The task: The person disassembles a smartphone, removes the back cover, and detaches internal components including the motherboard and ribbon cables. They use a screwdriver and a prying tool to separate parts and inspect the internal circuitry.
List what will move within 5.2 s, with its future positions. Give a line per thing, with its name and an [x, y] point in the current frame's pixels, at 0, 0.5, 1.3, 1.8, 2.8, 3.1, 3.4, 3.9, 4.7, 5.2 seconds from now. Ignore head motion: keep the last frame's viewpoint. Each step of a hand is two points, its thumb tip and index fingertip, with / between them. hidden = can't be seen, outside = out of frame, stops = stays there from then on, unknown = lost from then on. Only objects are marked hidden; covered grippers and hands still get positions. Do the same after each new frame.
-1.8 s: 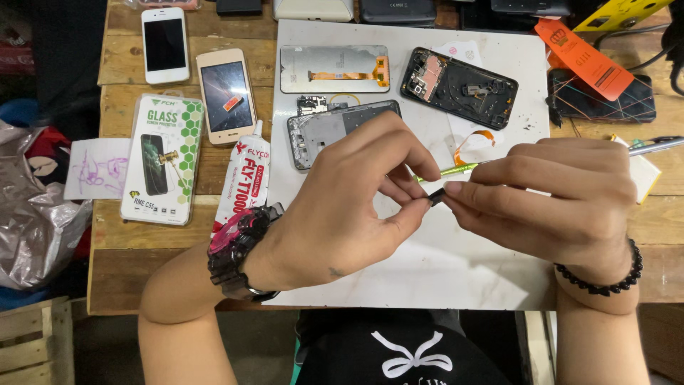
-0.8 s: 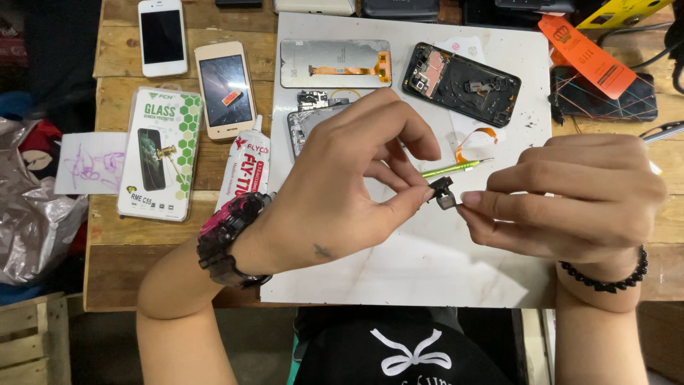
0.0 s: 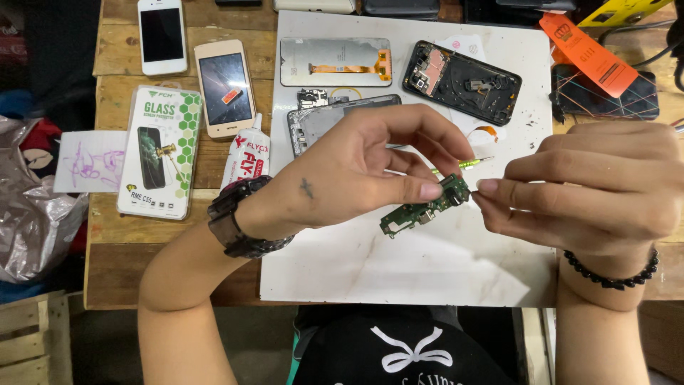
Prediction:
small green circuit board: [425, 207] [422, 211] [444, 150] [494, 135] [500, 153] [500, 155] [500, 156] [499, 160] [505, 171] [484, 185]
thin metal prying tool: [678, 125] hidden hidden [495, 192] [567, 232] [578, 238] outside outside outside outside
left hand: [438, 196]/[463, 159] [435, 196]/[463, 167] [431, 155]/[446, 141] [451, 194]/[461, 192] [473, 224]/[467, 216] [473, 223]/[468, 212] [469, 224]/[466, 212] [466, 229]/[465, 218] [453, 215]/[469, 208] [462, 206]/[466, 186]
right hand: [481, 186]/[502, 190] [491, 145]/[508, 148] [454, 60]/[459, 51] [489, 196]/[516, 177] [504, 225]/[508, 211] [492, 224]/[506, 213] [491, 230]/[505, 218] [479, 218]/[510, 225] [496, 214]/[521, 215] [488, 191]/[525, 184]

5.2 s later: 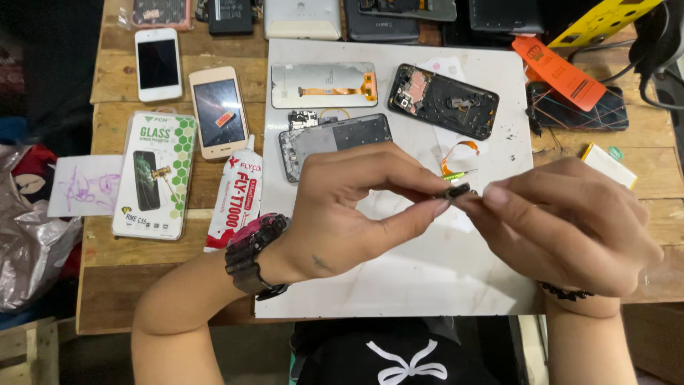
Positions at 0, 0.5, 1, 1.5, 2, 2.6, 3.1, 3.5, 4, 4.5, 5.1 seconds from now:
small green circuit board: [456, 191] [460, 193] [454, 191] [449, 195] [446, 191] [452, 187] [444, 182] [432, 178] [433, 179] [458, 206] [447, 245]
thin metal prying tool: [634, 188] [627, 188] [621, 188] [623, 181] [613, 190] [631, 208] [649, 220] [645, 233] [654, 233] [483, 196] [482, 231]
left hand: [439, 212]/[440, 193] [434, 210]/[437, 193] [434, 210]/[436, 196] [430, 207]/[426, 195] [428, 203]/[430, 190] [434, 206]/[435, 192] [434, 210]/[424, 209] [435, 214]/[428, 209] [438, 210]/[428, 209] [435, 210]/[439, 193] [439, 227]/[450, 215]
right hand: [463, 198]/[492, 189] [462, 197]/[490, 192] [459, 200]/[471, 196] [449, 199]/[469, 192] [466, 191]/[465, 197] [483, 181]/[478, 185] [483, 192]/[476, 198] [479, 200]/[466, 196] [482, 193]/[476, 193] [498, 191]/[508, 187] [476, 227]/[498, 222]

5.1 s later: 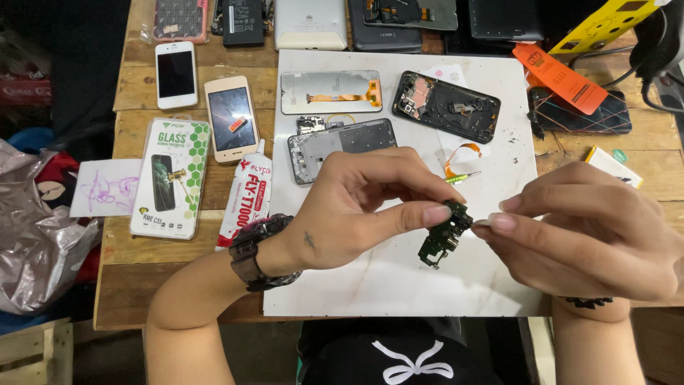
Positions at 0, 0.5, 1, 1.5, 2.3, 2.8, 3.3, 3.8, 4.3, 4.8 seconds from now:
small green circuit board: [445, 235] [442, 242] [441, 245] [445, 246] [454, 223] [445, 226] [438, 226] [438, 218] [434, 213] [426, 235]
thin metal prying tool: [480, 224] [479, 232] [480, 234] [482, 232] [638, 212] [628, 205] [539, 219] [619, 199] [466, 213] [468, 240]
left hand: [437, 218]/[447, 207] [436, 225]/[453, 210] [440, 227]/[454, 210] [440, 230]/[451, 219] [441, 220]/[447, 197] [437, 217]/[446, 191] [435, 213]/[443, 186] [432, 204]/[439, 180] [428, 202]/[431, 182] [420, 214]/[448, 190]
right hand: [474, 221]/[494, 213] [472, 225]/[494, 226] [471, 224]/[497, 216] [478, 220]/[503, 211] [489, 208]/[481, 203] [484, 204]/[479, 201] [479, 210]/[478, 210] [470, 214]/[469, 216] [485, 204]/[487, 202] [478, 225]/[489, 224]

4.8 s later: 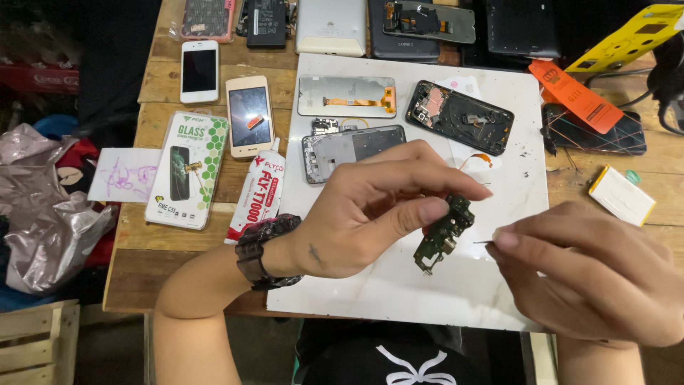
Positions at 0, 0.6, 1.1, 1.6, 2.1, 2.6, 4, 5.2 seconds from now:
small green circuit board: [444, 234] [462, 236] [465, 235] [461, 233] [455, 229] [452, 227] [447, 225] [480, 245]
thin metal prying tool: [484, 243] [488, 237] [491, 235] [485, 245] [479, 234] [475, 230] [469, 229] [491, 264]
left hand: [439, 213]/[468, 191] [443, 256]/[474, 218] [451, 242]/[485, 220] [445, 242]/[479, 226] [439, 246]/[475, 213] [437, 240]/[473, 209] [434, 236]/[468, 208] [444, 273]/[423, 302]
right hand: [495, 229]/[507, 227] [500, 229]/[516, 224] [497, 229]/[511, 217] [492, 237]/[508, 224] [489, 234]/[495, 222] [488, 225]/[495, 217] [484, 219]/[494, 216] [511, 285]/[512, 253]

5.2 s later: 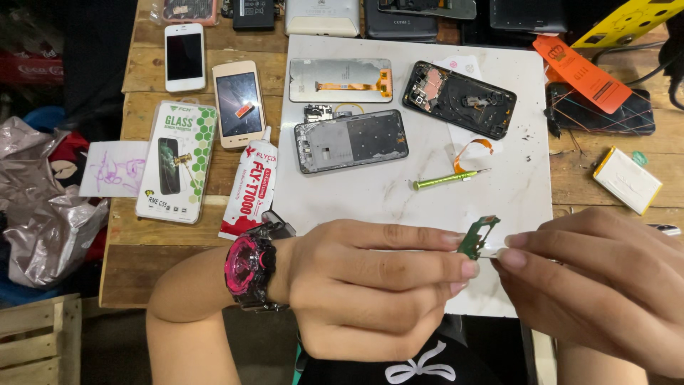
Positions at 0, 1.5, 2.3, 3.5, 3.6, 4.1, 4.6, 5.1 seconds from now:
small green circuit board: [476, 238] [470, 233] [470, 229] [463, 227] [464, 228] [464, 228] [458, 200] [462, 203]
thin metal prying tool: [489, 256] [483, 248] [480, 247] [479, 241] [479, 242] [478, 245] [569, 190] [547, 203]
left hand: [438, 268]/[417, 299] [436, 261]/[423, 291] [442, 259]/[424, 283] [438, 261]/[420, 284] [441, 260]/[420, 284] [442, 255]/[425, 281] [440, 219]/[438, 252] [433, 228]/[438, 254]
right hand: [511, 277]/[510, 244] [499, 256]/[505, 239] [494, 237]/[505, 229] [492, 228]/[502, 224] [493, 228]/[504, 224] [498, 228]/[512, 227] [475, 231]/[510, 140] [491, 193]/[490, 144]

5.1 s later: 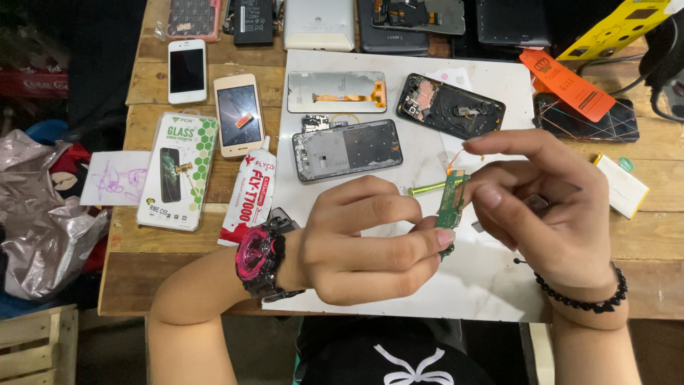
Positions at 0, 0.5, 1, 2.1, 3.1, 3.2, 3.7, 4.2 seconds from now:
small green circuit board: [451, 203] [460, 207] [448, 195] [414, 236] [418, 230] stops
thin metal prying tool: [533, 203] [545, 210] [541, 184] [648, 204] [649, 203] [644, 202] stops
left hand: [424, 228]/[428, 253] [451, 239]/[453, 190] [444, 235]/[456, 159] [427, 243]/[429, 233] [436, 235]/[428, 231] [433, 236]/[427, 228] [431, 233]/[426, 228] [434, 229]/[429, 228]
right hand: [480, 194]/[479, 148] [478, 200]/[500, 165] [557, 196]/[567, 134] [468, 249]/[481, 218] [459, 237]/[482, 212] stops

